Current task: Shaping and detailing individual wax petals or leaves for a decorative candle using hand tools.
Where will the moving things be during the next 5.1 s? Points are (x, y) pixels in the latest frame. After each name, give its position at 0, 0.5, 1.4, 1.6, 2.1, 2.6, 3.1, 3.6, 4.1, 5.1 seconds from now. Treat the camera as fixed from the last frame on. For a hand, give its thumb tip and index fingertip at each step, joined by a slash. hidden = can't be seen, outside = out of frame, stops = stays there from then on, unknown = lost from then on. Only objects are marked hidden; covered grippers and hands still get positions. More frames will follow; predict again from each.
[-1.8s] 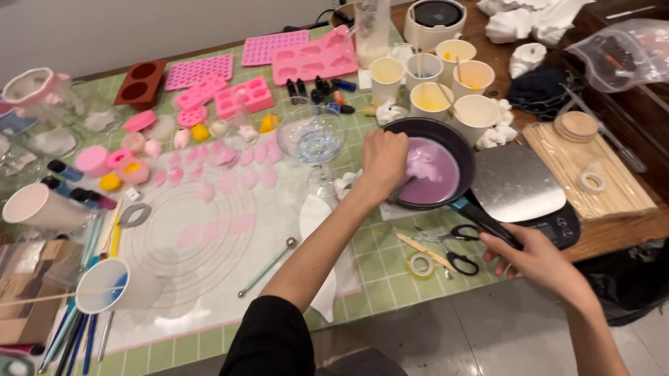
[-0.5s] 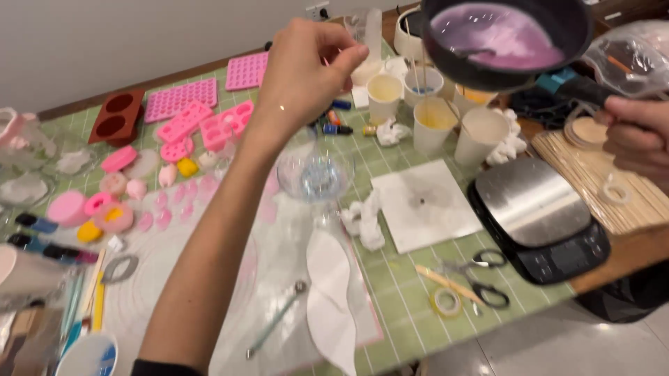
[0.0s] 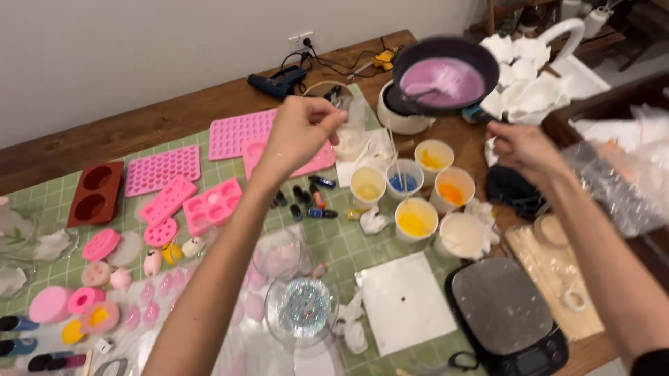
dark saucepan with teal-accented handle: (444, 77) (406, 115) (445, 151) (445, 151) (445, 151) hidden hidden hidden hidden hidden
metal stirring spoon: (421, 94) (387, 134) (421, 179) (421, 179) (421, 179) hidden hidden hidden hidden hidden
pink wax petal: (220, 240) (220, 240) (220, 240) (220, 240) (220, 240) hidden hidden hidden hidden (325, 325)
left hand: (343, 116)/(343, 122) (356, 150)/(354, 156) (370, 208)/(366, 211) (357, 217)/(355, 221) (235, 269)/(237, 264) (217, 233)/(224, 225) (227, 230)/(232, 226) (218, 244)/(227, 237) (206, 251)/(209, 246) (323, 352)/(325, 343)
right hand: (493, 122)/(490, 138) (451, 158)/(448, 171) (458, 185)/(463, 181) (462, 184)/(465, 186) (540, 201)/(532, 198) unknown

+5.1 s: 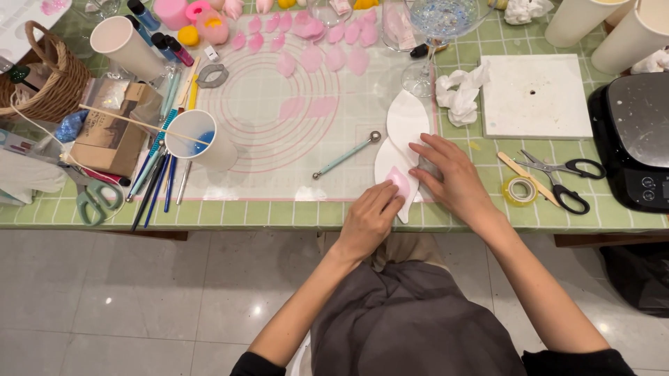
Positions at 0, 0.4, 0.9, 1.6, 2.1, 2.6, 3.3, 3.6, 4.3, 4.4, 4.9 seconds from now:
white leaf-shaped veiner half: (408, 122) (409, 123) (410, 150) (397, 172) (398, 171) (392, 165) stops
white leaf-shaped veiner half: (394, 172) (394, 172) (394, 172) (391, 204) hidden hidden hidden hidden hidden hidden hidden
left hand: (394, 205)/(399, 196) (398, 210)/(401, 200) (373, 153)/(374, 146) (381, 161)/(377, 147) (381, 164)/(379, 148) (397, 223)/(398, 214) (408, 224)/(404, 194) (391, 205)/(399, 196) (412, 216)/(399, 192) (405, 207)/(401, 193) (397, 205)/(394, 183)
right hand: (414, 174)/(413, 148) (421, 159)/(416, 144) (434, 170)/(431, 156) (409, 216)/(403, 200) (408, 221)/(407, 203) (424, 209)/(412, 194) (418, 204)/(408, 191) (419, 205)/(413, 193) (417, 200)/(410, 188) (416, 200)/(410, 188) (421, 195)/(411, 185)

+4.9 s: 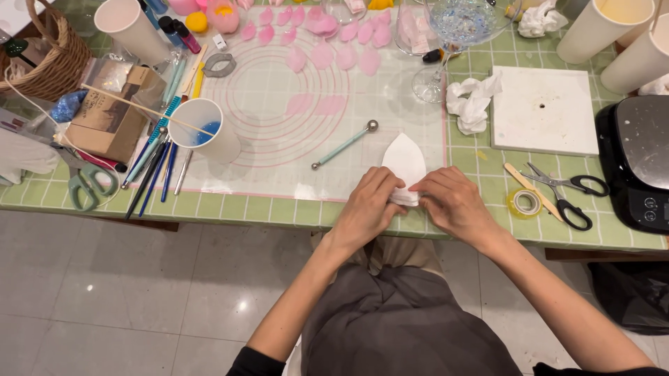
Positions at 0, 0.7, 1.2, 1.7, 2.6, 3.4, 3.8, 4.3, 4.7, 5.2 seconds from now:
left hand: (401, 209)/(400, 187) (394, 196)/(401, 183) (396, 200)/(397, 184) (394, 200)/(398, 180) (389, 198)/(396, 172) (391, 192)/(397, 173) (392, 193)/(402, 172) (390, 192)/(401, 171) (394, 190)/(403, 167) (392, 185)/(395, 170)
right hand: (425, 200)/(416, 190) (423, 198)/(418, 182) (422, 194)/(415, 179) (427, 190)/(416, 179) (428, 189)/(414, 176) (425, 189)/(411, 170) (425, 187)/(407, 168) (421, 187)/(406, 168) (419, 186)/(406, 168) (415, 187)/(403, 167)

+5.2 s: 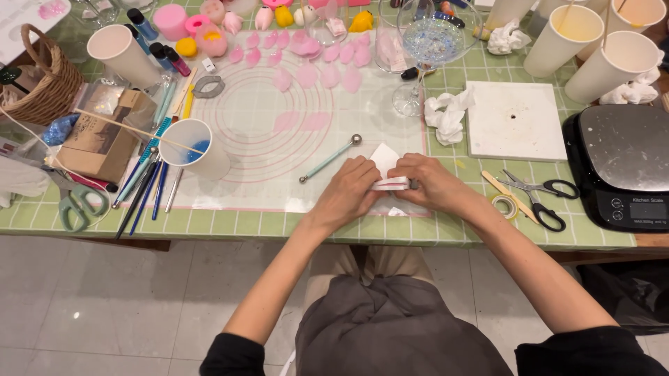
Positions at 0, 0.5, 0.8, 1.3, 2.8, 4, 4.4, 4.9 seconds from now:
white leaf-shaped veiner half: (386, 166) (388, 173) (387, 176) (386, 179) (385, 181) (389, 173) (387, 175) (329, 136)
white leaf-shaped veiner half: (391, 188) (388, 211) (385, 219) hidden hidden (391, 216) (395, 224) (382, 195)
left hand: (377, 195)/(379, 180) (371, 193)/(376, 188) (387, 213)/(379, 190) (373, 197)/(380, 193) (402, 234)/(387, 204) (400, 183)/(392, 181) (403, 195)/(397, 192) (293, 120)/(304, 126)
right hand: (400, 196)/(387, 177) (406, 197)/(399, 184) (407, 193)/(401, 185) (403, 211)/(401, 190) (413, 199)/(394, 212) (404, 225)/(390, 209) stops

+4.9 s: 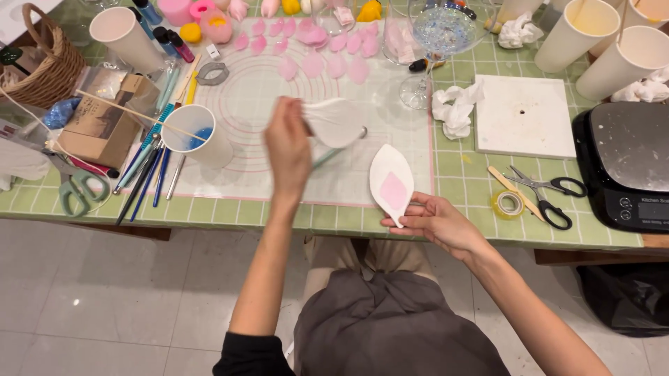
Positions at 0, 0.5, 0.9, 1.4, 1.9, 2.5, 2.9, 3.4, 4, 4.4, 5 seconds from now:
white leaf-shaped veiner half: (336, 121) (309, 157) stops
pink wax petal: (393, 191) (395, 190) (399, 186) (377, 159) (428, 189) stops
teal ball-tipped modeling tool: (329, 156) (329, 156) (329, 156) (329, 156) (343, 145) (370, 123) (418, 192) (417, 186) (408, 190) (408, 183) (404, 186)
left hand: (298, 106)/(309, 113) (373, 212)/(368, 193) (394, 204)/(394, 196) (364, 161)/(370, 159) (342, 155)/(336, 144) (367, 143)/(369, 142) (406, 201)/(401, 195) (401, 191)/(397, 203) (399, 196)/(385, 199) (394, 186)/(383, 201) (398, 192)/(386, 194)
right hand: (402, 218)/(390, 198) (402, 218)/(393, 198) (404, 218)/(394, 202) (440, 179)/(426, 177) (480, 152)/(412, 137) (479, 154)/(413, 141) (481, 158)/(417, 142) (476, 158)/(426, 152) (471, 157)/(431, 151) (469, 156)/(425, 158) (466, 155)/(418, 150)

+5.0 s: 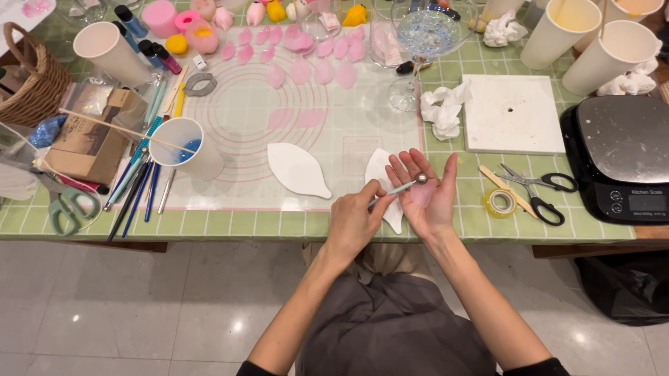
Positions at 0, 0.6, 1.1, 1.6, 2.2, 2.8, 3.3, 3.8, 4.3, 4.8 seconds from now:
teal ball-tipped modeling tool: (397, 190) (388, 192) (390, 191) (391, 190) (416, 210) (399, 191) (407, 191) (415, 207) (416, 203) (408, 204)
left hand: (392, 195)/(381, 197) (381, 199)/(371, 198) (381, 197)/(372, 199) (379, 197)/(369, 203) (405, 224)/(401, 223) (399, 196)/(389, 201) (401, 198)/(388, 211) (406, 216)/(407, 207) (408, 213)/(407, 205) (402, 215)/(400, 214)
right hand: (459, 155)/(411, 152) (458, 153)/(412, 149) (458, 152)/(410, 149) (460, 154)/(411, 149) (476, 155)/(404, 144) (476, 157)/(402, 149) (474, 158)/(403, 152) (480, 159)/(401, 151) stops

